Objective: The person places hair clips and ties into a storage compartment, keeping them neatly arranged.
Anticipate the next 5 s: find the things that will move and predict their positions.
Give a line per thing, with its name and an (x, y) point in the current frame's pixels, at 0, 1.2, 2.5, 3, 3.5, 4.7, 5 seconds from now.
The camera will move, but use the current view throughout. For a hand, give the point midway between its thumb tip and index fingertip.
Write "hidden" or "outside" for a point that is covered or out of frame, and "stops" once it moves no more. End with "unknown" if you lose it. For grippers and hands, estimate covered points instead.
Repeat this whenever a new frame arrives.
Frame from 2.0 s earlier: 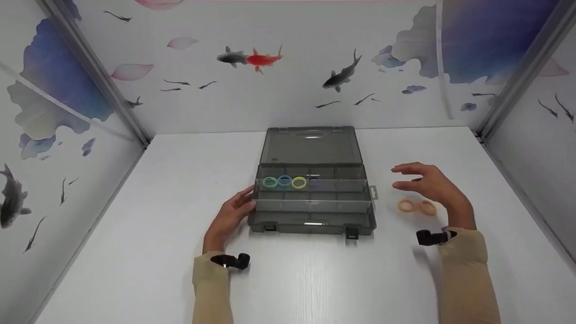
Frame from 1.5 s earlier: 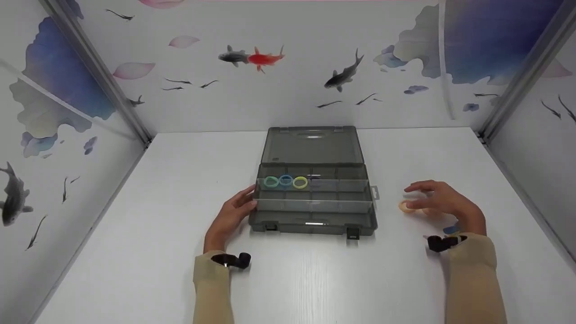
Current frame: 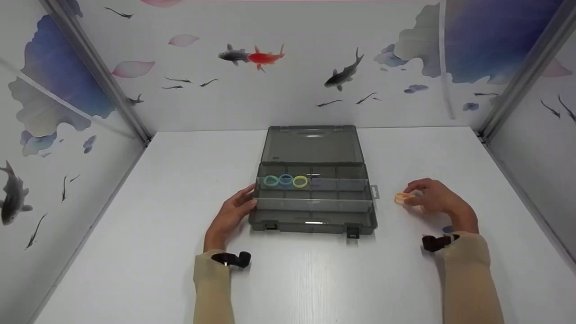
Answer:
orange hair tie: (404, 197) (378, 178) (339, 159) (331, 168) (331, 176) stops
right hand: (407, 199) (381, 180) (344, 164) (335, 170) (336, 176) (331, 170) (333, 167)

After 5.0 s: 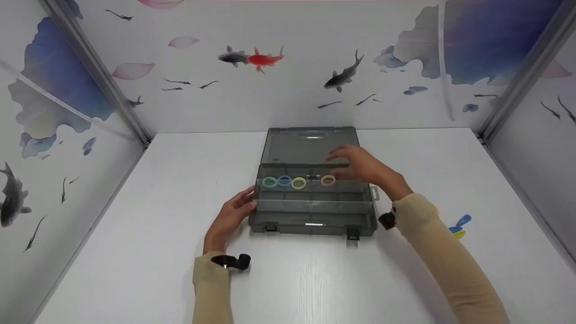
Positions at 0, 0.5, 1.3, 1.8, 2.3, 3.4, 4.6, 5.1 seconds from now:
orange hair tie: (428, 209) (428, 209) (428, 209) (428, 209) (429, 208) (427, 203) (390, 173) (365, 163)
right hand: (333, 169) (361, 175) (407, 177) (426, 192) (429, 207) (427, 204) (392, 174) (368, 167)

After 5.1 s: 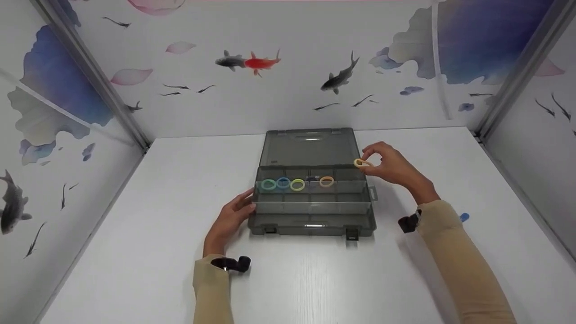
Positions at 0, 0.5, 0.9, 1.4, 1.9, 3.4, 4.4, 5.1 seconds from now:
orange hair tie: (363, 164) (345, 165) (339, 169) (340, 176) (346, 182) stops
right hand: (366, 168) (348, 169) (344, 173) (343, 178) (344, 178) (420, 193) (463, 216) (463, 219)

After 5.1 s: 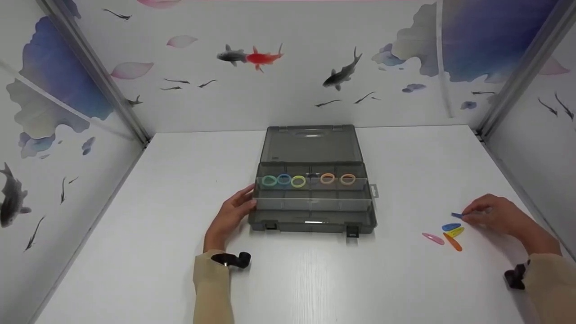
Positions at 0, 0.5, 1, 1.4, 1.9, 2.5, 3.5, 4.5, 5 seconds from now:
blue hair clip: (458, 215) (456, 213) (456, 210) (457, 212) (452, 212) (428, 192) (347, 161) (285, 167) (267, 181)
right hand: (464, 217) (464, 215) (463, 212) (462, 213) (458, 214) (433, 195) (356, 166) (294, 171) (277, 183)

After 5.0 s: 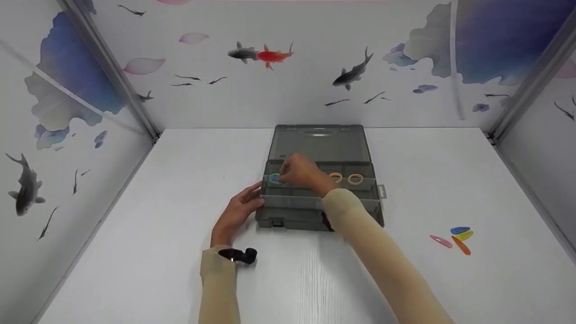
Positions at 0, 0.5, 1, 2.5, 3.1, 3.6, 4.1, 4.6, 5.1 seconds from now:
blue hair clip: (275, 178) hidden hidden (277, 196) stops
right hand: (285, 181) (281, 190) (282, 192) (307, 199) (364, 197) (402, 205) (433, 221) (440, 236) (442, 242)

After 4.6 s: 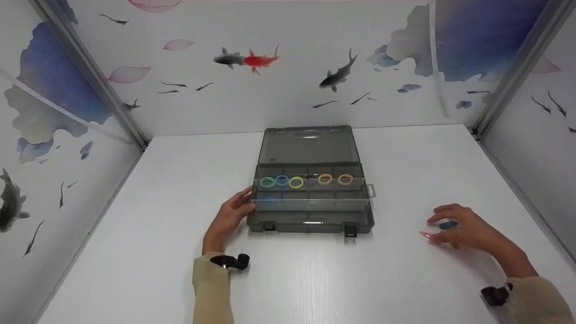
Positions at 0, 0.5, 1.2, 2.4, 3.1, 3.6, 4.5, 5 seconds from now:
pink hair clip: (428, 236) (429, 235) (425, 232) (378, 193) (330, 185) (302, 183) (279, 190) (281, 197)
right hand: (429, 232) (432, 237) (431, 235) (386, 197) (338, 190) (311, 187) (286, 194) (289, 199)

